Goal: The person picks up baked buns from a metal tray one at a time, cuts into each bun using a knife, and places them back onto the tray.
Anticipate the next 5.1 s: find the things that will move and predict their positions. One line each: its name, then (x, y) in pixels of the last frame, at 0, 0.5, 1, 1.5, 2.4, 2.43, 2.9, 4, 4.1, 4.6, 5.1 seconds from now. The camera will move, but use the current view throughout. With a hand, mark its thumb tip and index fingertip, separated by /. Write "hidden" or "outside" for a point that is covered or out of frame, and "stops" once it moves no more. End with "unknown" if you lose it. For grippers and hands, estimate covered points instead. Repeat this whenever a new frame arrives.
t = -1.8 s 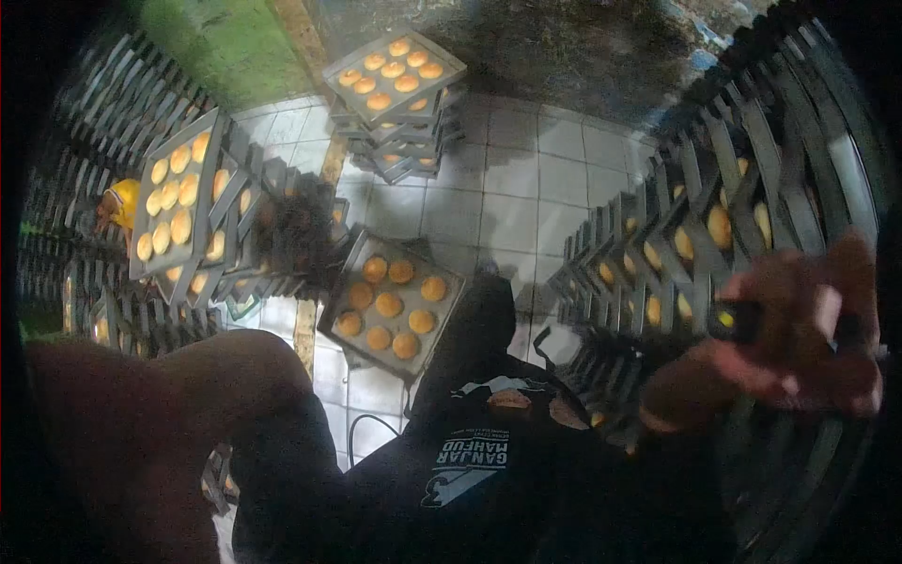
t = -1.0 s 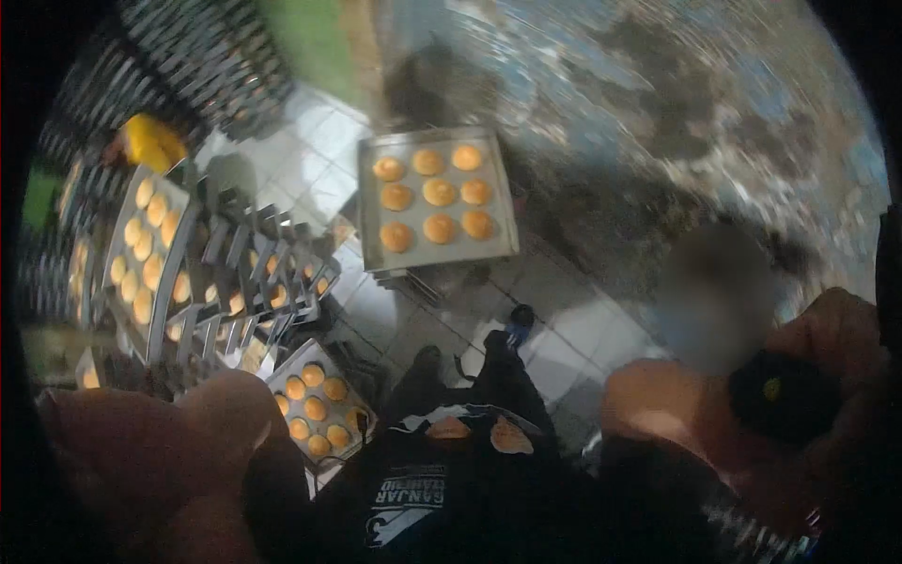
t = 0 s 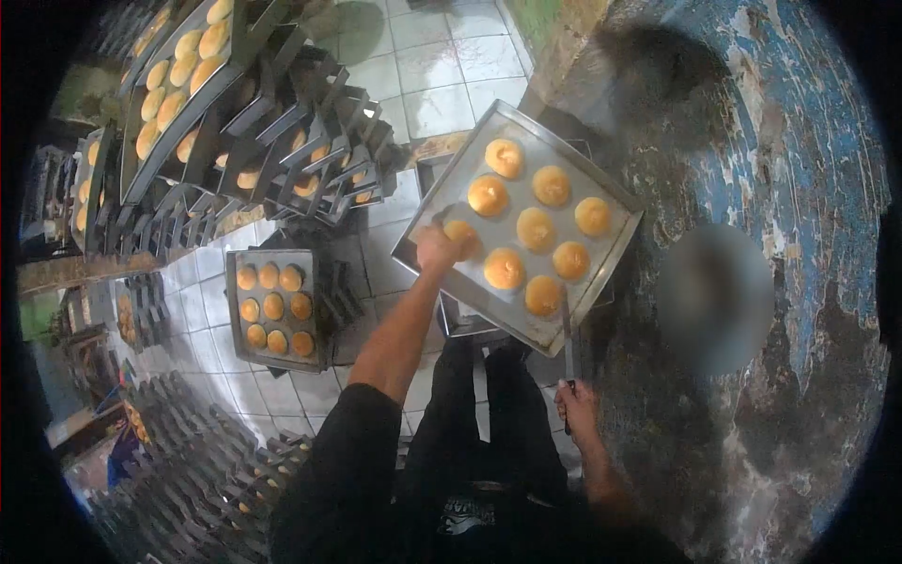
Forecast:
long knife with black handle: (568, 352) (578, 251) (489, 363) (446, 343) (533, 424) (536, 420) (541, 395) (486, 322) (526, 357) (569, 333) (598, 266)
round golden bun: (458, 238) (482, 266) (458, 290) (422, 326) (442, 362) (458, 365) (475, 343) (439, 245) (448, 245) (455, 250) (455, 250)
left hand: (470, 236)/(439, 221) (464, 260)/(476, 239) (341, 298)/(385, 263) (378, 328)/(396, 283) (449, 379)/(444, 337) (469, 381)/(463, 341) (488, 354)/(478, 314) (433, 223)/(432, 222) (448, 224)/(444, 222) (519, 281)/(507, 254) (485, 255)/(505, 229)
right hand: (561, 383)/(561, 395) (595, 323)/(588, 298) (508, 407)/(513, 360) (502, 433)/(509, 382) (566, 460)/(567, 421) (565, 457)/(566, 419) (559, 430)/(559, 391) (504, 370)/(511, 353) (530, 390)/(536, 376) (568, 378)/(570, 370) (615, 350)/(614, 312)

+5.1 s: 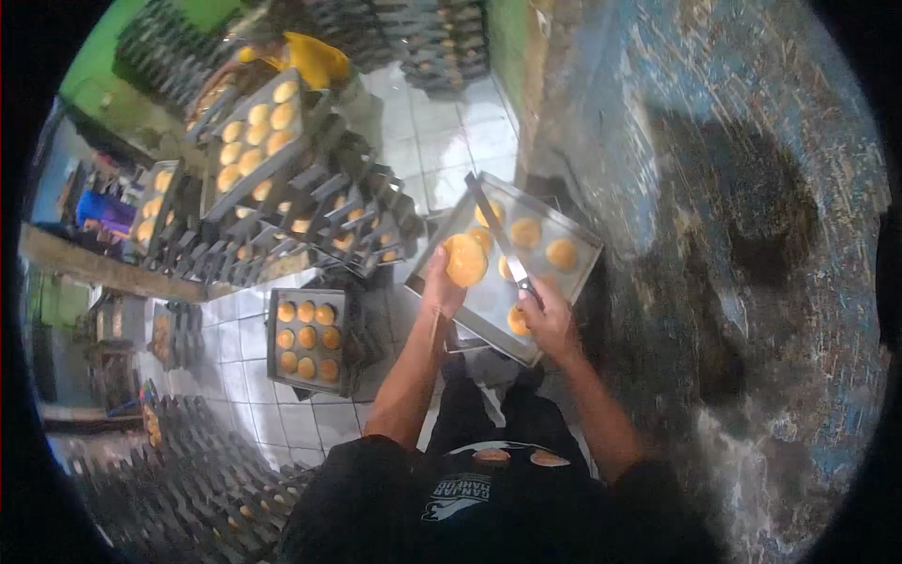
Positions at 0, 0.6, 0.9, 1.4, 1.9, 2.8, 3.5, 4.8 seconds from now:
long knife with black handle: (503, 243) (477, 256) (482, 258) (489, 276) (490, 282) (495, 300) (553, 380) (517, 246)
round golden bun: (464, 259) (451, 263) (453, 266) (448, 264) (460, 269) (470, 274) hidden (485, 302)
round golden bun: (520, 319) (520, 319) (520, 319) (520, 319) (520, 319) (520, 319) (520, 319) (466, 223)
left hand: (444, 247)/(460, 238) (431, 246)/(436, 227) (440, 251)/(440, 224) (451, 257)/(438, 216) (458, 257)/(444, 214) (467, 250)/(458, 231) (504, 296)/(501, 280) (442, 209)/(460, 202)
right hand: (524, 296)/(525, 275) (513, 318)/(515, 291) (522, 319)/(523, 293) (534, 319)/(533, 294) (531, 326)/(527, 300) (511, 325)/(514, 310) (557, 408)/(558, 404) (542, 302)/(544, 285)

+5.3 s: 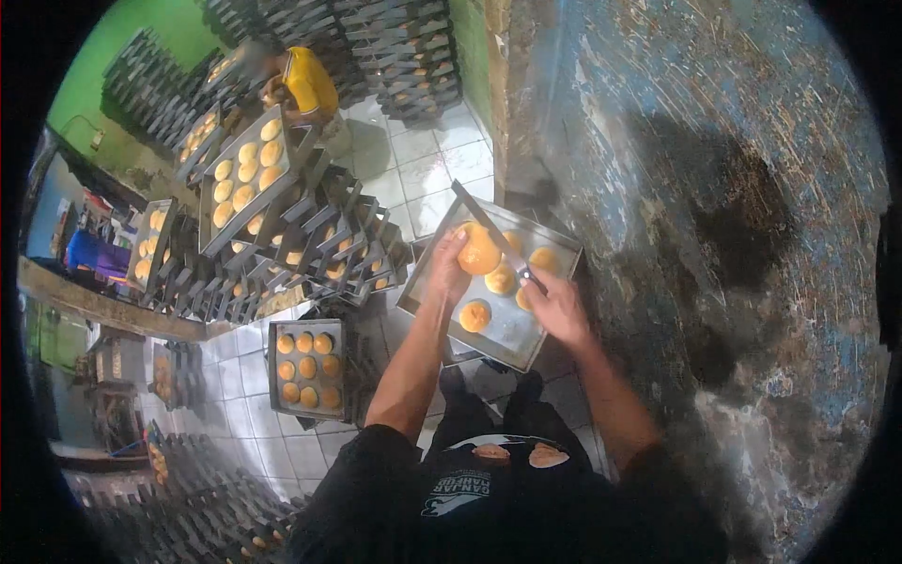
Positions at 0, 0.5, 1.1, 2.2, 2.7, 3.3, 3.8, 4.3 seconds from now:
long knife with black handle: (498, 237) (507, 247) (514, 263) (519, 315) (565, 374) (555, 242) (502, 223) (520, 240)
round golden bun: (476, 250) (480, 250) (502, 268) (517, 307) (514, 334) stops
round golden bun: (527, 298) (527, 298) (527, 298) (527, 298) (533, 292) (520, 268) (465, 226) (484, 239)
left hand: (461, 229)/(470, 224) (473, 233)/(477, 224) (501, 250)/(495, 228) (508, 286)/(506, 282) (533, 292)/(519, 287) (516, 257)/(520, 255) (454, 214)/(463, 207) (480, 224)/(481, 214)
right hand: (527, 286)/(529, 272) (535, 290)/(535, 273) (543, 307)/(543, 293) (532, 346)/(537, 340) (574, 402)/(574, 404) (566, 279)/(571, 273) (527, 262)/(532, 246) (543, 268)/(546, 251)

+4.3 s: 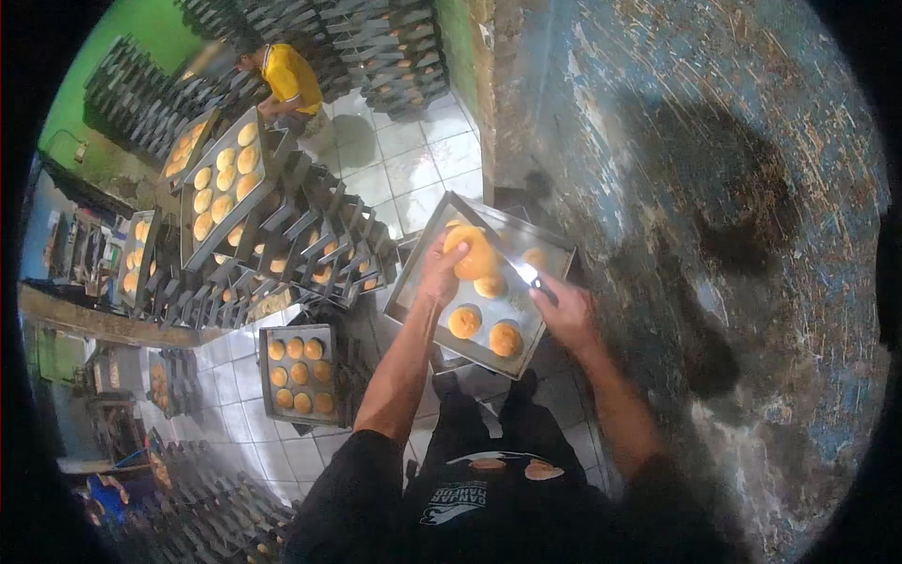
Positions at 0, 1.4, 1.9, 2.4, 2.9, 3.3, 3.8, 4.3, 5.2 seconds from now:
long knife with black handle: (507, 257) (511, 244) (526, 277) (528, 282) (563, 381) (555, 354) (490, 249) (475, 262) (498, 281)
round golden bun: (469, 252) (501, 258) (503, 260) (525, 279) (521, 308) stops
round golden bun: (489, 283) (489, 283) (489, 283) (489, 283) (489, 283) (499, 289) (459, 260) (436, 255) (454, 269)
left hand: (464, 239)/(465, 227) (488, 239)/(486, 228) (499, 244)/(495, 235) (524, 262)/(517, 258) (511, 282)/(501, 277) (507, 290)/(487, 272) (440, 249)/(449, 239) (420, 243)/(423, 228) (458, 259)/(454, 241)
right hand: (533, 288)/(537, 268) (535, 286)/(541, 269) (544, 311)/(550, 293) (541, 316)/(548, 303) (571, 414)/(577, 407) (562, 386)/(565, 380) (516, 300)/(522, 281) (507, 310)/(512, 286) (529, 316)/(531, 292)

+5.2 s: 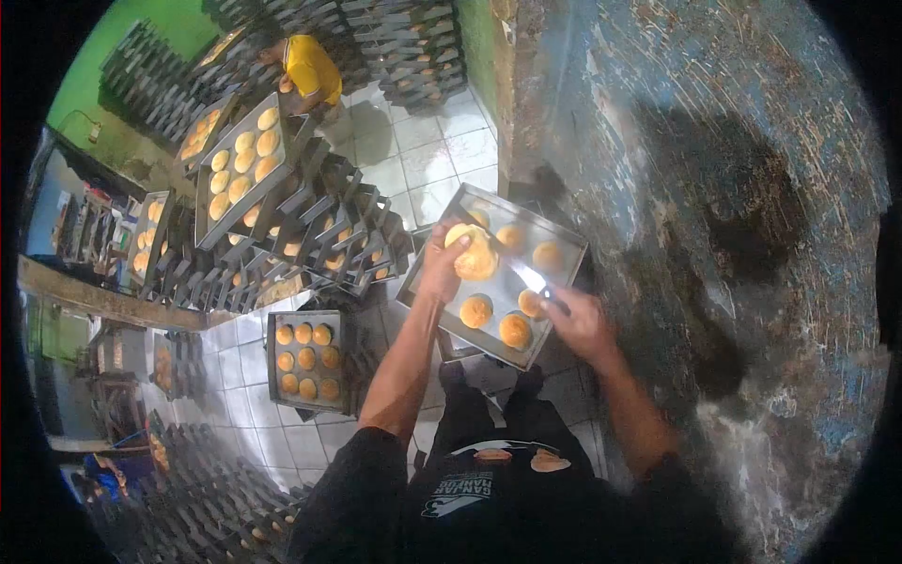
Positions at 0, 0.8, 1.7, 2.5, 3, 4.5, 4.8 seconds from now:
long knife with black handle: (514, 264) (513, 263) (514, 293) (540, 351) (518, 268) (479, 258) (480, 251)
round golden bun: (471, 252) (502, 269) (503, 285) stops
left hand: (476, 241)/(473, 225) (501, 251)/(491, 227) (508, 264)/(499, 251) (465, 242)/(450, 234) (468, 240)/(467, 236) (448, 256)/(451, 237) (464, 259)/(465, 244)
right hand: (543, 299)/(546, 275) (542, 304)/(544, 282) (529, 321)/(533, 307) (544, 381)/(551, 379) (528, 311)/(536, 296) (516, 310)/(519, 283) (517, 305)/(520, 281)

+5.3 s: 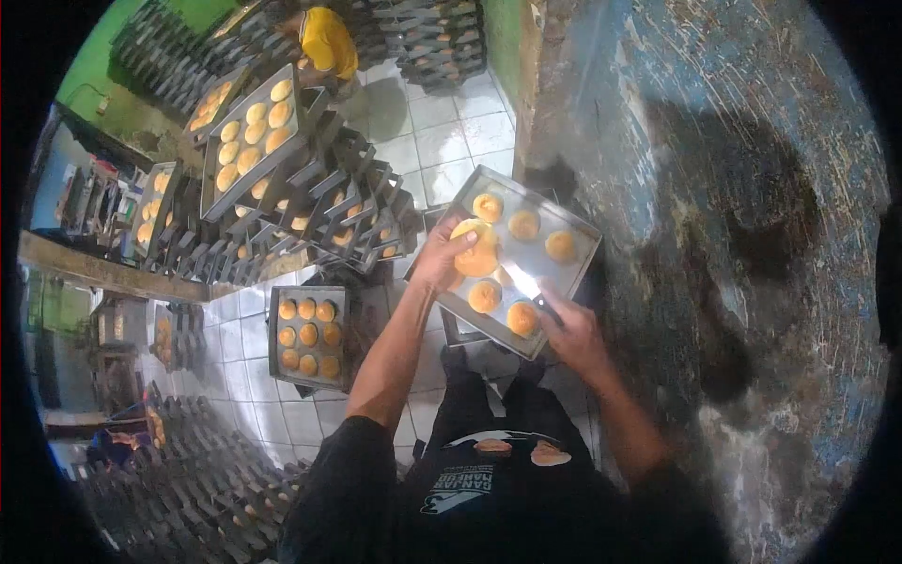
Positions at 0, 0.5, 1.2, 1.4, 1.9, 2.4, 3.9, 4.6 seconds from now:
long knife with black handle: (513, 274) (502, 246) (490, 256) (498, 286) (535, 336) (545, 272) (528, 247) (543, 260)
round golden bun: (475, 247) (495, 248) (488, 247) (477, 243) (475, 242) (475, 242) hidden hidden
round golden bun: (486, 207) (486, 207) (486, 207) (486, 207) (488, 206) (493, 203) (485, 217) (490, 234)
left hand: (479, 236)/(483, 224) (492, 235)/(496, 226) (478, 229)/(483, 230) (471, 224)/(474, 228) (486, 201)/(473, 198) (497, 199)/(489, 193) (480, 210)/(481, 192) (499, 232)/(489, 192)
right hand: (540, 309)/(542, 280) (528, 290)/(529, 268) (497, 287)/(504, 274) (507, 312)/(513, 301) (538, 369)/(545, 360) (544, 311)/(552, 299) (550, 305)/(558, 278) (575, 301)/(576, 276)

